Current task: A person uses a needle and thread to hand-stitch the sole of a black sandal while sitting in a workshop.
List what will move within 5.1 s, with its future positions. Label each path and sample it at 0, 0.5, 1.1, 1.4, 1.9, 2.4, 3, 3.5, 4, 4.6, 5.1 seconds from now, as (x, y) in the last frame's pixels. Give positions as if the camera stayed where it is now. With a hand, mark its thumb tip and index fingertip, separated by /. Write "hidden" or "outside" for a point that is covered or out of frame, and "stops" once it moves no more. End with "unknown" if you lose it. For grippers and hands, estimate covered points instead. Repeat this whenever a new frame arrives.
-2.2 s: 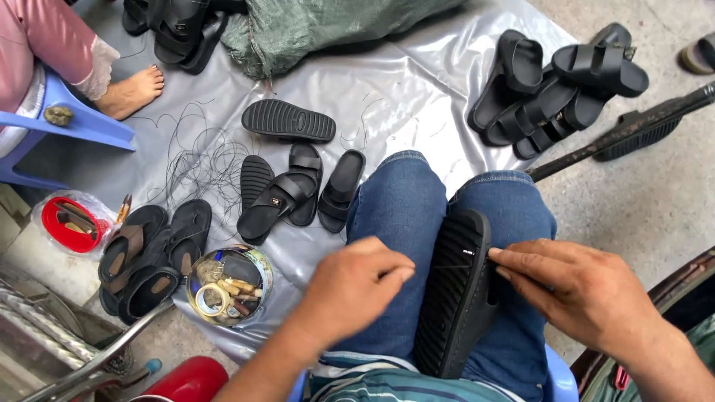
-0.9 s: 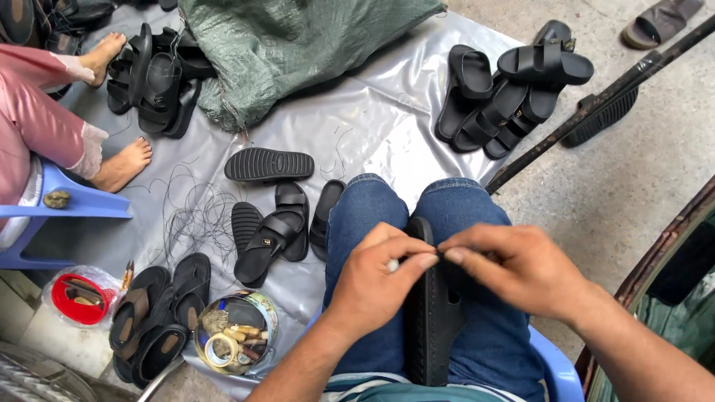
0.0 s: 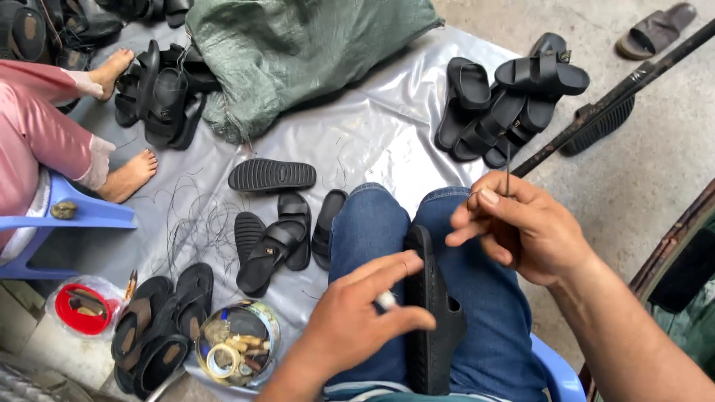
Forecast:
wooden-handled stitching awl: (507, 201) (561, 220) (444, 260) (442, 262) (438, 264) (438, 261) (434, 259) (479, 237) (476, 251) (519, 213) (518, 220)
black stitching thread: (445, 243) (480, 248) hidden hidden hidden (407, 277) (408, 258) (449, 249) (435, 258) (457, 248) (456, 256)
left hand: (431, 321)/(420, 263) (292, 241)/(306, 273) (432, 294)/(418, 267) (431, 295)/(418, 268) (432, 294)/(423, 276) (373, 298)/(373, 298) (403, 269)/(396, 249) (404, 276)/(429, 243) (426, 262)/(430, 259) (395, 284)/(401, 274) (400, 278)/(421, 251)
right hand: (481, 194)/(479, 208) (544, 221)/(540, 216) (474, 269)/(432, 257) (475, 271)/(431, 259) (466, 272)/(432, 262) (459, 275)/(438, 257) (452, 276)/(428, 253) (520, 263)/(473, 226) (445, 256)/(440, 261) (495, 227)/(487, 231) (486, 230)/(496, 246)

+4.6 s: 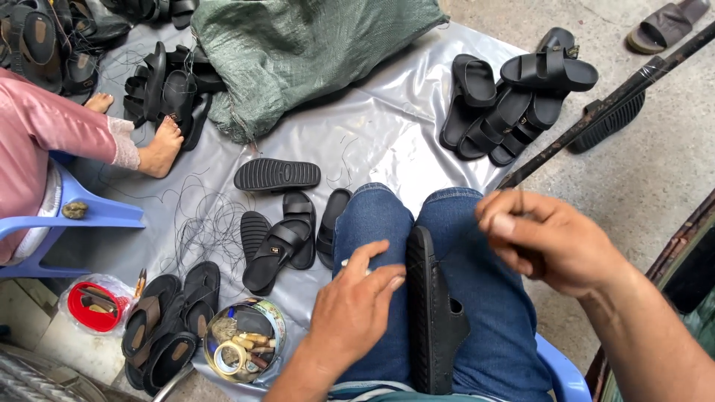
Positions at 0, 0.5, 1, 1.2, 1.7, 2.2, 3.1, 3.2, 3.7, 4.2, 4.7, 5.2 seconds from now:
black slide sandal: (435, 310) (434, 304) (433, 310) (435, 313) (431, 312) (422, 304) (420, 305) (419, 305) (424, 306) (430, 313) stops
wooden-handled stitching awl: (521, 212) (521, 219) (474, 243) (444, 255) (443, 257) (439, 256) (438, 256) (434, 256) (431, 255) (465, 238) (471, 249) (501, 199)
black stitching thread: (458, 248) (458, 255) (447, 253) hidden hidden hidden (402, 280) (396, 276) hidden hidden hidden hidden
left hand: (396, 283)/(403, 273) (401, 278)/(422, 251) (360, 260)/(356, 245) (435, 293)/(417, 265) (429, 291)/(419, 267) (431, 290)/(419, 272) (377, 296)/(386, 297) (385, 299)/(389, 297) (405, 276)/(419, 242) (443, 270)/(441, 240) (426, 270)/(430, 265) (422, 284)/(432, 267)
right hand: (497, 227)/(488, 231) (488, 230)/(499, 246) (505, 262)/(462, 240) (471, 262)/(438, 252) (477, 263)/(433, 254) (462, 259)/(435, 255) (463, 268)/(440, 255) (461, 268)/(434, 254) (452, 269)/(429, 250) (509, 261)/(457, 229) (451, 249)/(479, 260) (496, 234)/(486, 191)

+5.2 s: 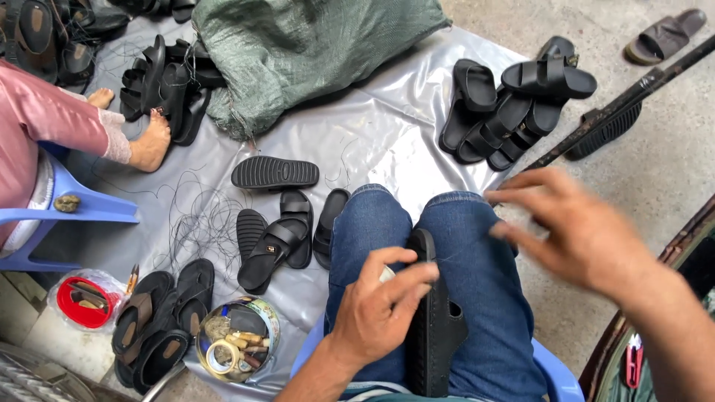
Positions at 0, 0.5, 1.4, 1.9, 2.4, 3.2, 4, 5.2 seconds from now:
wooden-handled stitching awl: (503, 204) (451, 244) (488, 244) (448, 266) (447, 264) (443, 262) (460, 267) (507, 265)
left hand: (423, 288)/(433, 270) (404, 303)/(416, 315) (336, 273)/(361, 266) (419, 293)/(420, 243) (426, 292)/(424, 245) (388, 305)/(397, 304) (403, 276)/(433, 244) (443, 258)/(445, 254)
right hand: (498, 238)/(488, 196) (440, 246)/(433, 240) (479, 270)/(458, 215) (481, 280)/(440, 261) (468, 286)/(444, 260) (463, 280)/(444, 262) (505, 298)/(451, 263) (476, 260)/(485, 265)

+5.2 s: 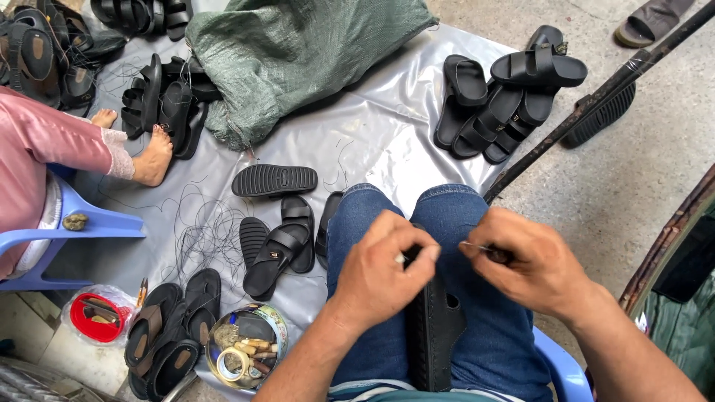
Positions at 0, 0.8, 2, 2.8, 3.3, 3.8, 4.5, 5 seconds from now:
black slide sandal: (432, 313) (421, 308) (421, 308) (421, 308) (421, 308) (421, 308) (421, 308) (444, 303)
wooden-handled stitching awl: (494, 254) (443, 336) hidden hidden hidden hidden (512, 266) hidden
red thread snips: hidden (643, 343) (647, 340) (541, 298) (426, 267) (428, 263) (480, 255) (516, 249)
black stitching thread: (449, 250) hidden hidden (424, 251) (384, 252) (395, 256) hidden hidden
left hand: (432, 251)/(434, 248) (356, 327)/(365, 340) (418, 290)/(417, 252) (390, 237)/(395, 244) (372, 243)/(376, 248) (392, 241)/(395, 249) (372, 262)/(376, 241) (445, 250)/(450, 241)
right hand: (463, 251)/(472, 255) (441, 336)/(428, 331) (632, 347)/(637, 338) (533, 301)/(523, 270) (419, 277)/(408, 249) (421, 270)/(410, 248) (470, 267)/(464, 238) (504, 261)/(494, 236)

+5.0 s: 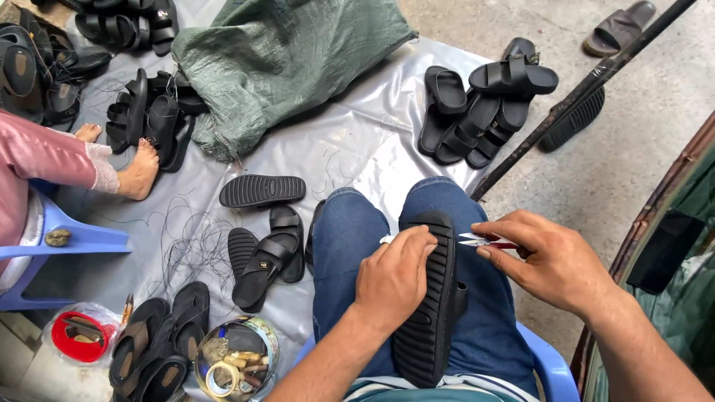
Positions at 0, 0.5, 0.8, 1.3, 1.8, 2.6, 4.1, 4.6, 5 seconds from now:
black slide sandal: (430, 301) (431, 302) (428, 300) (428, 260) (469, 198) (419, 206) (477, 57) stops
red thread snips: (489, 241) (471, 235) (467, 232) (487, 194) (600, 127) (532, 124) (653, 333) outside (656, 326)
left hand: (426, 247)/(431, 239) (438, 237)/(438, 232) (442, 231)/(439, 226) (395, 217)/(401, 214) unknown
right hand: (482, 255)/(472, 233) (468, 245)/(459, 226) (472, 242)/(474, 231) (470, 206)/(462, 179) (583, 142)/(565, 129) (517, 142)/(506, 132) (623, 345)/(615, 338) (704, 353)/(698, 353) (663, 329)/(643, 335)

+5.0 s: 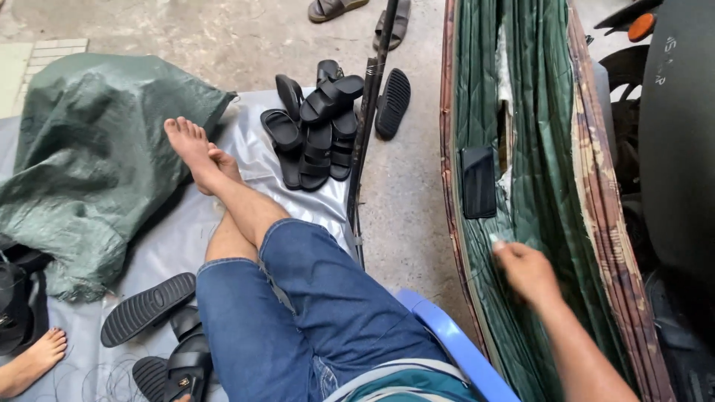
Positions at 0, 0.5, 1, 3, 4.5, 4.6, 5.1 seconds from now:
black slide sandal: hidden hidden hidden (234, 310) (285, 307) (287, 299) (257, 312)
wooden-handled stitching awl: hidden (479, 272) (479, 272) hidden (297, 281) (313, 277) (322, 318)
red thread snips: (499, 245) (480, 256) stops
black smartphone: (478, 182) (478, 182) (472, 166) hidden (446, 218) stops
right hand: (502, 245)/(498, 256) (486, 224)/(495, 220) (454, 185)/(492, 169) (217, 153)/(179, 126) (279, 295)/(270, 276) (297, 293)/(287, 279) (303, 322)/(294, 299)

